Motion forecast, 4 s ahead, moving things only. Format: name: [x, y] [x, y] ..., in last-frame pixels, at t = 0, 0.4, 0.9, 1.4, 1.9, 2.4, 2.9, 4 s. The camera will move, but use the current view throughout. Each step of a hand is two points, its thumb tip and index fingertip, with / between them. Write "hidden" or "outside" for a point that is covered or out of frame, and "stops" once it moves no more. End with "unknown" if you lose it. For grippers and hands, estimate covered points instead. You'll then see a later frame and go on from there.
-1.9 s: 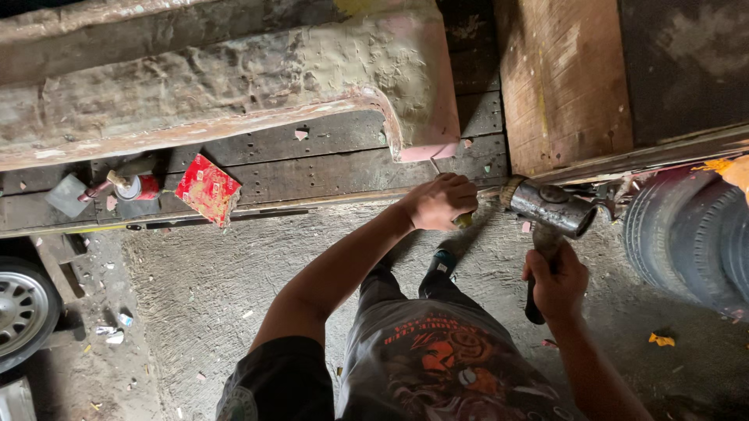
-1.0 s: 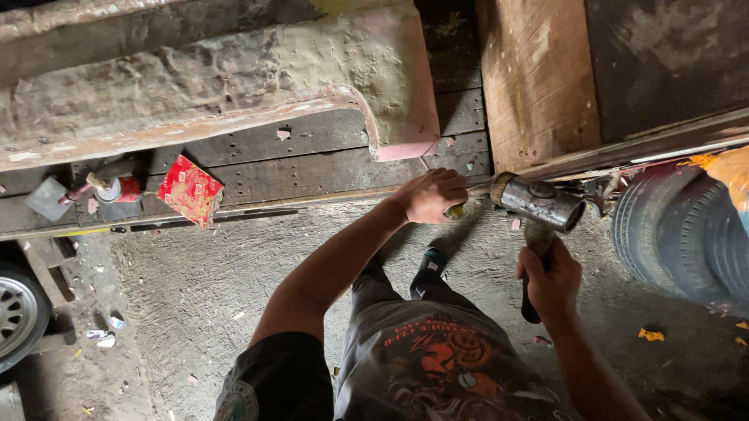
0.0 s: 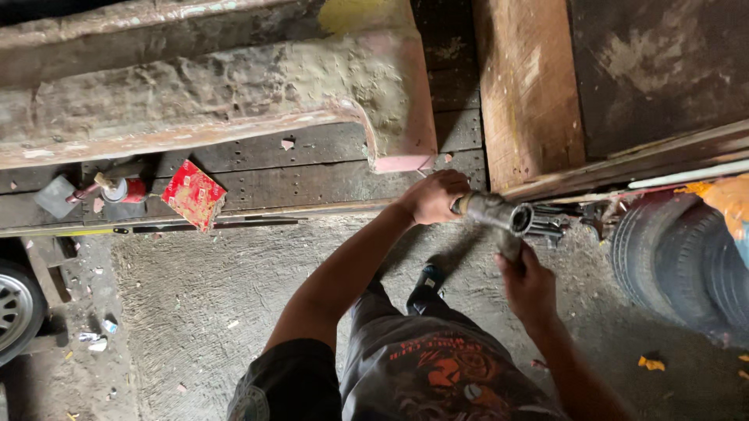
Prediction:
metal-headed mallet with black grip: [510, 243] [545, 251] [516, 232] [534, 239] [523, 233] [516, 232] [508, 242] [519, 249]
yellow-and-black-handled screwdrivers: [454, 203] [466, 199] [461, 196] [474, 208] [456, 220] [452, 213] [455, 200] [461, 197]
left hand: [467, 211]/[471, 200] [482, 206]/[479, 191] [482, 201]/[476, 192] [488, 217]/[491, 200] [466, 220]/[468, 209] [453, 222]/[462, 206] [462, 209]/[466, 200] [474, 204]/[469, 192]
right hand: [504, 265]/[517, 249] [525, 257]/[528, 247] [505, 251]/[510, 253] [518, 257]/[518, 256] [512, 252]/[512, 250] [504, 248]/[504, 246] [496, 262]/[503, 254] [502, 258]/[506, 258]

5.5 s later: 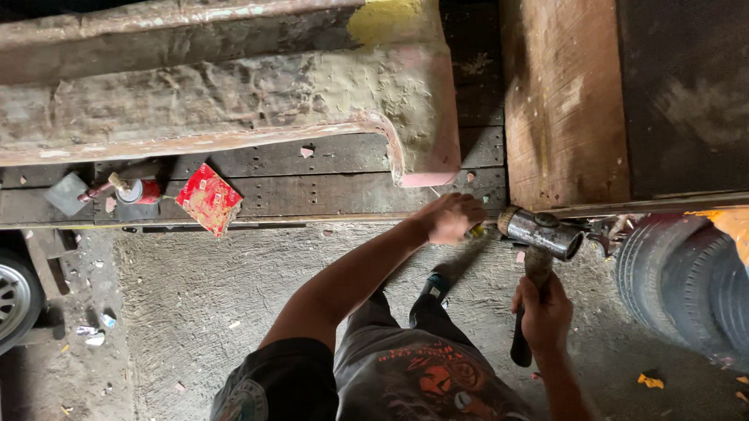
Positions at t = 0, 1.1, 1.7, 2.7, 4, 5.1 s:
metal-headed mallet with black grip: [537, 265] [533, 287] [534, 274] [528, 291] [506, 223] [409, 195]
yellow-and-black-handled screwdrivers: [472, 229] [464, 223] [467, 233] [447, 228] [357, 195] [344, 212]
left hand: [476, 232]/[479, 221] [472, 215]/[468, 218] [471, 234]/[474, 222] [451, 231]/[450, 229] [366, 194]/[354, 189] [350, 207]/[335, 206]
right hand: [526, 279]/[524, 280] [520, 289]/[515, 291] [523, 288]/[518, 292] [513, 294]/[519, 302] [502, 247]/[503, 251] [413, 221]/[409, 211]

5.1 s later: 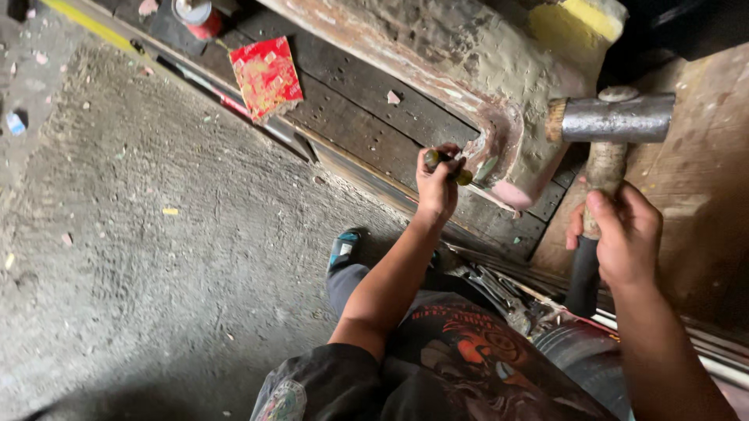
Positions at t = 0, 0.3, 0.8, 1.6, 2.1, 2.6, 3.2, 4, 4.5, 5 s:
metal-headed mallet with black grip: [605, 171] [532, 150] [492, 127] [464, 104] [444, 120] [448, 112] [584, 182] [613, 268] [620, 274] [671, 250]
yellow-and-black-handled screwdrivers: [444, 164] [413, 165] [431, 171] [427, 177] [436, 172] [430, 174] [447, 164] [530, 143] [537, 145] [538, 167]
left hand: [453, 162]/[440, 154] [421, 158]/[410, 147] [451, 163]/[442, 163] [440, 170]/[437, 173] [458, 166]/[451, 168] [447, 168]/[442, 172] [461, 172]/[460, 158] [541, 157]/[546, 146] [545, 162]/[551, 150] [550, 181]/[554, 171]
right hand: [593, 195]/[584, 186] [521, 174]/[520, 168] [493, 154]/[495, 123] [469, 130]/[460, 98] [455, 140]/[435, 95] [462, 143]/[451, 89] [587, 213]/[577, 206] [607, 292]/[599, 285] [614, 300]/[605, 281] [649, 260]/[696, 232]

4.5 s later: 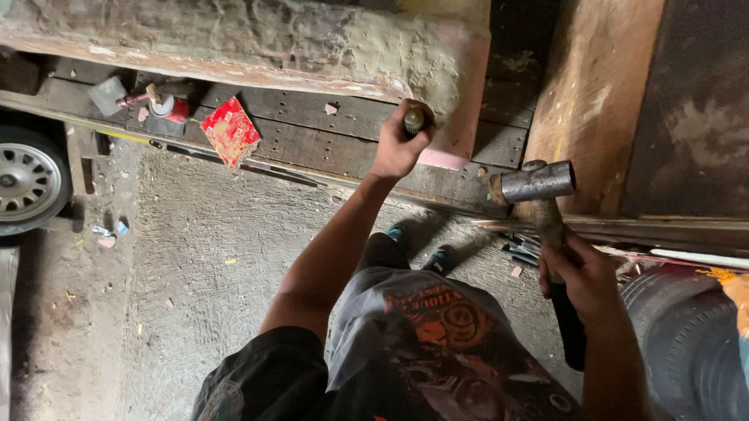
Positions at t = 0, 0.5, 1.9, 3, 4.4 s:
metal-headed mallet with black grip: [549, 222] [512, 192] [510, 170] [478, 170] [493, 229]
yellow-and-black-handled screwdrivers: [414, 119] [436, 137] [430, 120] [435, 144] [442, 168]
left hand: [429, 133]/[430, 119] [453, 148]/[453, 137] [447, 131]/[442, 123] [456, 161]/[452, 140] [451, 183]/[456, 158]
right hand: [546, 252]/[539, 234] [495, 209]/[530, 167] [496, 200]/[523, 158] [471, 213]/[496, 171] [477, 249]/[500, 224]

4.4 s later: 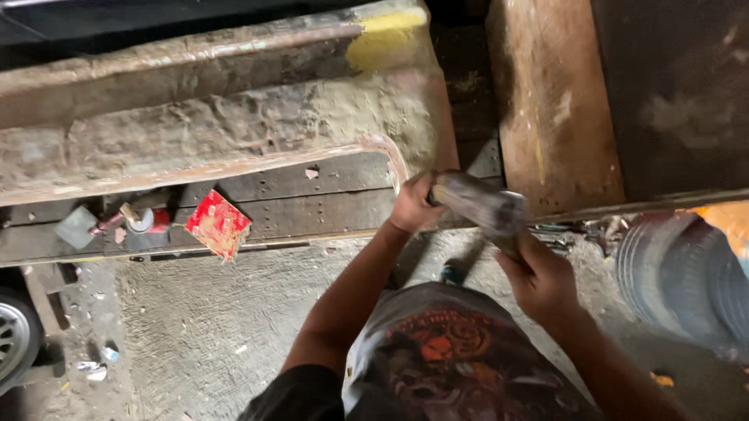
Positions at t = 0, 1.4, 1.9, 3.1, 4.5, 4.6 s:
metal-headed mallet with black grip: [506, 236] [561, 215] [531, 206] [546, 221] [556, 236] [552, 236]
yellow-and-black-handled screwdrivers: [433, 193] [423, 164] [416, 154] [389, 170] [398, 209] [403, 218]
left hand: [447, 204]/[443, 180] [439, 170]/[433, 159] [434, 155]/[428, 153] [411, 167]/[403, 164] [414, 210]/[412, 205] [417, 219]/[418, 216]
right hand: [498, 260]/[510, 229] [548, 242]/[569, 198] [525, 236]/[548, 193] [542, 251]/[542, 213] [559, 264]/[559, 224] [557, 266]/[555, 227]

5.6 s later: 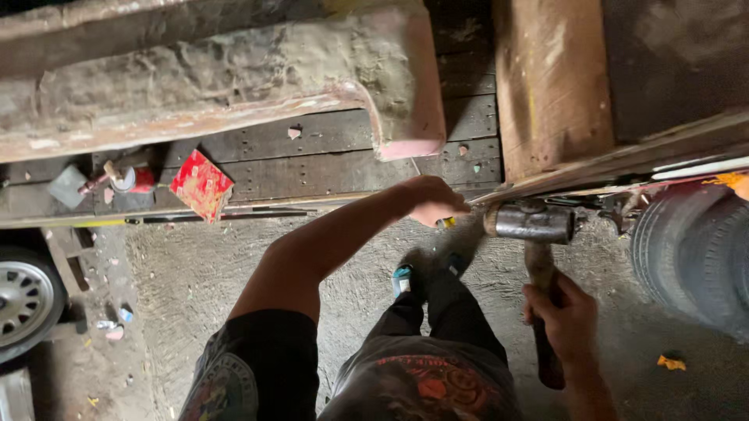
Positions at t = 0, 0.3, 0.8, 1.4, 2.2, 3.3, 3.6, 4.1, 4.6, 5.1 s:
metal-headed mallet with black grip: [540, 263] [539, 269] [529, 245] [535, 268] [543, 265] [546, 272] [542, 281] [551, 284] [569, 291] [553, 266]
yellow-and-black-handled screwdrivers: [444, 218] [457, 206] [483, 197] [490, 195] [481, 193] [490, 207] [491, 207] [489, 209] [496, 199] [494, 201]
left hand: [438, 223]/[471, 216] [450, 220]/[469, 208] [475, 199]/[485, 186] [478, 207]/[483, 196] [476, 203]/[475, 192] [489, 203]/[487, 199] [489, 202]/[486, 199] [486, 203]/[482, 201] [488, 194]/[487, 189] [484, 193]/[486, 190]
right hand: [528, 291]/[531, 275] [528, 293]/[529, 285] [521, 257]/[515, 264] [511, 266]/[504, 270] [520, 271]/[520, 269] [529, 278]/[525, 276] [534, 281]/[516, 287] [539, 291]/[535, 283] [546, 295]/[543, 285] [535, 275]/[538, 268]

